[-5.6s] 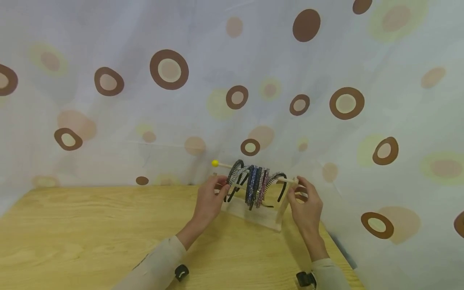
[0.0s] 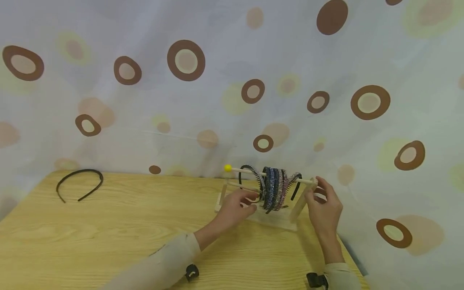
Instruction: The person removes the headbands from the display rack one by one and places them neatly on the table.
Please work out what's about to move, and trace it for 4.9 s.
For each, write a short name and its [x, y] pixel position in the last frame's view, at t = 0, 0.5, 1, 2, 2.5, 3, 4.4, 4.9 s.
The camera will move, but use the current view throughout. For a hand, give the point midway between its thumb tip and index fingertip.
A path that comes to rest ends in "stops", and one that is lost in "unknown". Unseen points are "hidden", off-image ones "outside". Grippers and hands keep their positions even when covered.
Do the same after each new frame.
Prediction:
black headband with silver rhinestones: [252, 184] [251, 185] [251, 185] [246, 170] [233, 155] [203, 148] [62, 215] [57, 217]
left hand: [262, 197] [264, 201] [260, 201] [238, 177] [225, 162] [194, 153] [53, 203] unknown

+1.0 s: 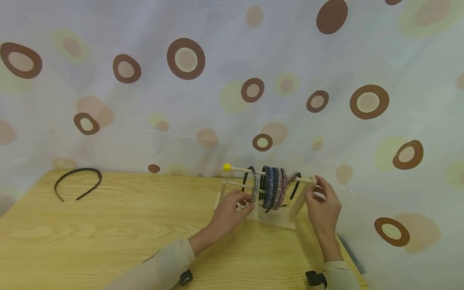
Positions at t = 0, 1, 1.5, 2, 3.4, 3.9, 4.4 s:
black headband with silver rhinestones: [250, 184] [245, 170] [233, 155] [203, 147] [61, 214] [56, 216] [50, 219]
left hand: [259, 200] [238, 176] [225, 161] [194, 152] [51, 202] unknown

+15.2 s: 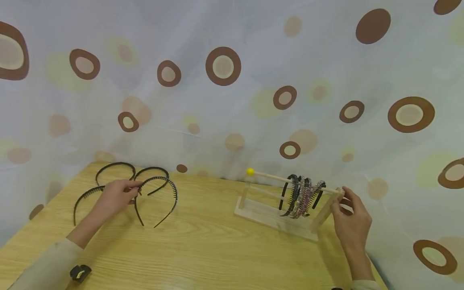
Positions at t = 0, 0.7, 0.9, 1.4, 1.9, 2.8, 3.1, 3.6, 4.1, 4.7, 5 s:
black headband with blue rhinestones: [157, 201] [143, 211] [140, 212] [139, 217] stops
black headband with dark rhinestones: [290, 196] [290, 196] [290, 196] [290, 196] [290, 196] [295, 197] [295, 195] [292, 184] [278, 159] [247, 146] [224, 154]
left hand: [150, 184] [139, 194] [137, 195] [144, 184] [228, 188] [293, 212] [291, 210] [285, 197] [273, 175] [242, 159] [218, 161]

